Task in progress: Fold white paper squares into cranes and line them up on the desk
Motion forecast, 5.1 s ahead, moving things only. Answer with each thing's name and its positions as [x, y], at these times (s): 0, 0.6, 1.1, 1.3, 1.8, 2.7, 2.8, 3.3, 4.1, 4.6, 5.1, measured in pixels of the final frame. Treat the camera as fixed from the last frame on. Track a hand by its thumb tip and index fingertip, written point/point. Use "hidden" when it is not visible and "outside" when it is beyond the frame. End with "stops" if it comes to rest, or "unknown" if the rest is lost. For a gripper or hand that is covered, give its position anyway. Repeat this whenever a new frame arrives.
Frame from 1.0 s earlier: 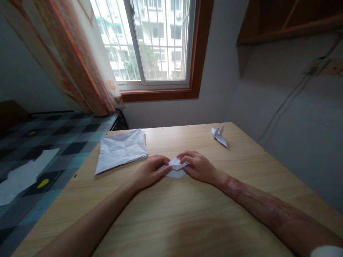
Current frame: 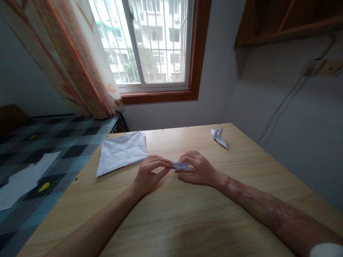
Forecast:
partly folded white origami paper: [180, 166] [179, 164] [178, 168] [178, 168] [177, 168] [178, 170] [177, 171] [179, 172] [176, 175] stops
left hand: [171, 167]/[172, 168] [174, 171]/[175, 172] [173, 174]/[175, 175] [174, 175]/[175, 178] [173, 173]/[176, 174] [174, 176]/[177, 174] [173, 175]/[177, 171] [174, 175]/[177, 175] [172, 182]/[180, 168] [175, 169]/[176, 174] [174, 170]/[173, 173]
right hand: [178, 177]/[180, 167] [184, 167]/[184, 168] [182, 176]/[180, 173] [180, 175]/[181, 176] [182, 169]/[181, 170] [180, 169]/[178, 170] [180, 169]/[179, 171] [181, 178]/[177, 173] [180, 179]/[176, 175] [179, 170]/[181, 172] [180, 170]/[180, 169]

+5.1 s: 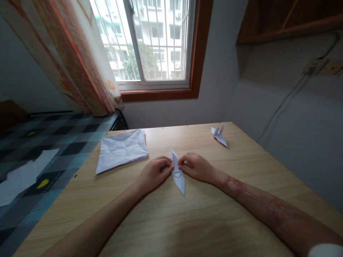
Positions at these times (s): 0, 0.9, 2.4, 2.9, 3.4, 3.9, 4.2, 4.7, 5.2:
partly folded white origami paper: [177, 173] [176, 171] [176, 166] [177, 167] [176, 168] [175, 175] [176, 171] [177, 173] [173, 161]
left hand: [174, 168]/[173, 171] [177, 172]/[173, 164] [174, 169]/[177, 168] [173, 168]/[175, 169] [173, 166]/[174, 168] [176, 172]/[176, 167] [174, 169]/[176, 165] [177, 172]/[174, 174] [172, 160]/[170, 161]
right hand: [180, 168]/[180, 167] [182, 170]/[178, 168] [180, 168]/[179, 168] [181, 165]/[182, 166] [183, 162]/[184, 164] [184, 161]/[183, 163] [185, 163]/[184, 160] [185, 167]/[183, 166] [182, 162]/[183, 156]

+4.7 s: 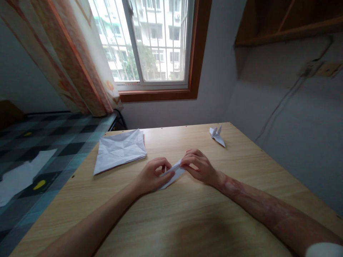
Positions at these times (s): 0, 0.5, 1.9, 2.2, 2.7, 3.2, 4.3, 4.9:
partly folded white origami paper: [175, 173] [170, 161] [174, 170] [174, 168] [174, 164] [174, 165] [174, 168] [173, 168]
left hand: [175, 172]/[172, 174] [170, 160]/[168, 161] [177, 167]/[171, 168] [175, 166]/[168, 165] [174, 164]/[168, 163] [174, 163]/[171, 163] [177, 168]/[174, 160] [172, 164]/[169, 164]
right hand: [183, 167]/[180, 166] [180, 162]/[181, 156] [172, 168]/[177, 168] [175, 164]/[178, 159] [175, 165]/[178, 161] [176, 164]/[177, 157] [174, 166]/[173, 156] [173, 166]/[174, 169]

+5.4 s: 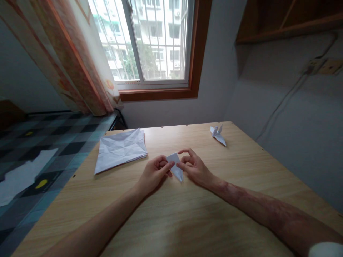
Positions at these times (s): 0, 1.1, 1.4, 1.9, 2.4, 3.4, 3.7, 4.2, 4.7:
partly folded white origami paper: [175, 166] [172, 158] [174, 162] [177, 166] [175, 168] [175, 171] [176, 170] [175, 169] [177, 162]
left hand: [176, 163]/[172, 167] [174, 163]/[168, 162] [173, 166]/[173, 163] [177, 170]/[174, 151] [177, 166]/[179, 163] [178, 167]/[179, 166] [180, 172]/[181, 167] [180, 170]/[179, 172] [181, 172]/[178, 176]
right hand: [176, 164]/[178, 155] [179, 160]/[179, 156] [180, 159]/[180, 159] [180, 160]/[179, 161] [180, 159]/[179, 152] [179, 162]/[182, 160] [180, 161]/[183, 162] [179, 161]/[179, 160] [184, 156]/[186, 155]

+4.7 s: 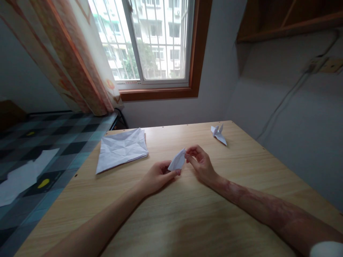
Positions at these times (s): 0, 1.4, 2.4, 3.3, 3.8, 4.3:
partly folded white origami paper: [178, 161] [178, 155] stops
left hand: [182, 172]/[179, 175] [172, 157]/[167, 159] [172, 158]/[168, 154] stops

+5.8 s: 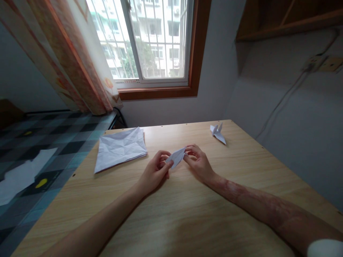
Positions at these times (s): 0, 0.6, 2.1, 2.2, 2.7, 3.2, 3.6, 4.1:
left hand: [175, 162]/[172, 158] [174, 162]/[172, 158] [173, 158]/[172, 160] [175, 161]/[172, 161] [175, 163]/[170, 163] [176, 164]/[170, 157] [178, 167]/[176, 170] [177, 164]/[174, 167]
right hand: [182, 155]/[181, 153] [186, 149]/[184, 147] [181, 156]/[183, 156] [181, 156]/[183, 155] [175, 163]/[176, 158] [177, 160]/[178, 153] [178, 160]/[178, 151] [179, 159]/[179, 156]

